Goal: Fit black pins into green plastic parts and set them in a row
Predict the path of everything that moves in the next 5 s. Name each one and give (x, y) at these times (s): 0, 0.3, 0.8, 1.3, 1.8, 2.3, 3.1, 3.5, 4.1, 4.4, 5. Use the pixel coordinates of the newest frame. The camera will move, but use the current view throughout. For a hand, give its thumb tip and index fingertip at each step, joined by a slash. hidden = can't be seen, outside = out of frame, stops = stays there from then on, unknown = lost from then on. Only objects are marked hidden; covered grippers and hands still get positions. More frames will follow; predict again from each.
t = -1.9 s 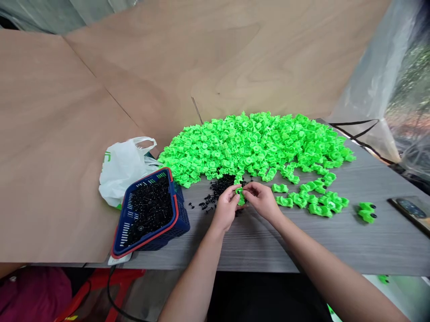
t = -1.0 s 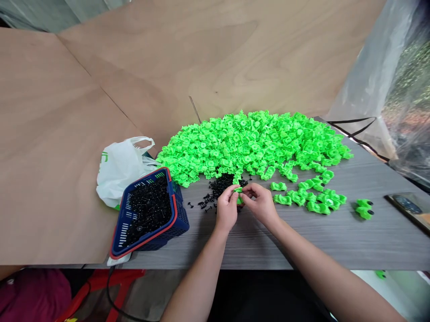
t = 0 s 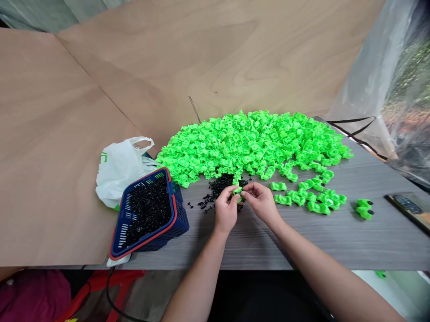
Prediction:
green plastic part: (238, 193) (239, 197) (230, 192) (229, 198) (230, 196) (234, 195) (237, 199) (236, 199) (236, 195) stops
left hand: (240, 194)/(239, 187) (238, 194)/(240, 189) (232, 191)/(228, 181) (232, 194)/(228, 186) (234, 196)/(228, 197) (241, 197)/(237, 188) stops
right hand: (242, 192)/(243, 191) (242, 194)/(243, 189) (251, 194)/(248, 192) (250, 200)/(248, 199) (251, 195)/(248, 194) (241, 196)/(239, 195) (242, 196)/(239, 197) (241, 197)/(237, 197) (243, 195)/(240, 194) stops

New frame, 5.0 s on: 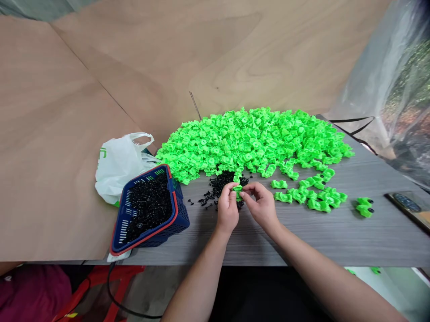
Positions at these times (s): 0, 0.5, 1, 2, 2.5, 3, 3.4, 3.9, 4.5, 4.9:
green plastic part: (237, 176) (237, 176) (237, 176) (236, 176) (223, 181) (232, 193) (242, 198) stops
left hand: (236, 190)/(239, 185) (237, 191)/(240, 186) (241, 191)/(241, 195) (239, 180)/(237, 180) (224, 179)/(219, 181) (241, 196)/(235, 186) (246, 198)/(244, 185) (245, 196)/(245, 185) stops
right hand: (243, 193)/(243, 191) (241, 192)/(240, 189) (247, 194)/(244, 190) (257, 180)/(254, 177) (253, 178)/(250, 177) (253, 189)/(253, 184) (247, 195)/(247, 191) (246, 195)/(246, 193) stops

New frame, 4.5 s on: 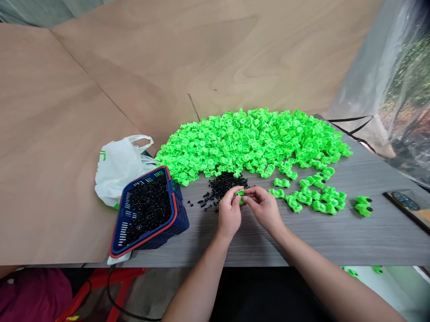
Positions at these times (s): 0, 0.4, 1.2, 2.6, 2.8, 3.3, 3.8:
green plastic part: (241, 196) (242, 196) (242, 195) (243, 199) (246, 196) (229, 198) (229, 200)
left hand: (240, 195)/(244, 188) (240, 197)/(245, 189) (241, 197)/(245, 188) (243, 198)/(240, 193) (247, 201)/(246, 188) (232, 198)/(228, 191) (232, 198)/(225, 195)
right hand: (244, 197)/(244, 194) (246, 197)/(244, 195) (246, 196)/(247, 192) (245, 197)/(244, 191) (248, 197)/(245, 192) (259, 192)/(253, 186) (256, 187)/(254, 187)

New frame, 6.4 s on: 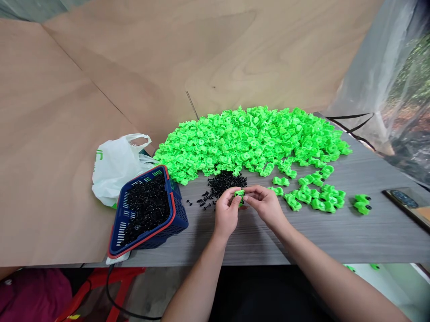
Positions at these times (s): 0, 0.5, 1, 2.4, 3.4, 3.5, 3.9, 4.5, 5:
green plastic part: (240, 196) (239, 198) (240, 200) (276, 200) (283, 197) stops
green plastic part: hidden hidden hidden hidden (220, 170) (219, 171) (234, 187) (236, 193) (236, 197)
left hand: (241, 196)/(241, 190) (241, 196)/(241, 191) (237, 194)/(240, 191) (224, 185)/(224, 183) (223, 172)/(221, 172) (223, 173)/(218, 174) (238, 187)/(235, 178) (242, 195)/(241, 185) (236, 190)/(240, 186)
right hand: (244, 198)/(243, 192) (243, 198)/(245, 193) (242, 199)/(241, 192) (278, 203)/(274, 196) (254, 194)/(251, 193) (251, 193)/(250, 192) (245, 188)/(245, 186) (242, 195)/(239, 195) (243, 194)/(238, 195)

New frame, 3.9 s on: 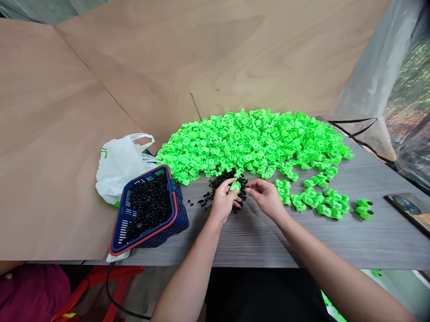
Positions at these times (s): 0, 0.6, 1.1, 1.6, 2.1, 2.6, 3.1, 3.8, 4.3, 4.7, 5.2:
green plastic part: (235, 188) (237, 194) (238, 197) (238, 197) (240, 197) (241, 197) (230, 196) (230, 195) (234, 195) (235, 198) (236, 199)
left hand: (240, 188)/(237, 179) (243, 196)/(242, 186) (238, 190)/(242, 187) (239, 191)/(240, 188) (240, 192)/(241, 187) (238, 191)/(241, 187) (233, 193)/(230, 187) (233, 194)/(226, 192) (238, 197)/(236, 186) (240, 198)/(239, 188) (237, 194)/(238, 189)
right hand: (246, 189)/(247, 188) (243, 196)/(240, 196) (245, 195)/(240, 196) (244, 196)/(242, 194) (243, 194)/(243, 190) (243, 195)/(244, 190) (251, 201)/(244, 197) (249, 201)/(247, 200) (244, 194)/(238, 195) (241, 197)/(238, 199) (240, 198)/(240, 201)

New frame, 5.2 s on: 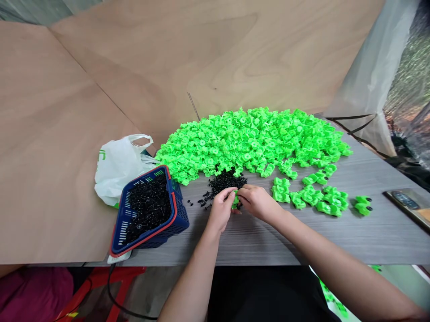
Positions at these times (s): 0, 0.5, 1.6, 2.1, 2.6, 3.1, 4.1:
green plastic part: (235, 199) (235, 197) (239, 196) (266, 186) (298, 197) hidden hidden
left hand: (236, 193)/(238, 188) (236, 192)/(236, 188) (235, 193)/(238, 185) (234, 193)/(235, 188) (244, 192)/(244, 189) (303, 213)/(290, 176) (317, 213)/(297, 180)
right hand: (240, 197)/(239, 200) (242, 196)/(239, 195) (242, 195)/(241, 188) (262, 192)/(265, 184) (295, 188)/(297, 179) (295, 175)/(297, 164) (325, 169)/(331, 160)

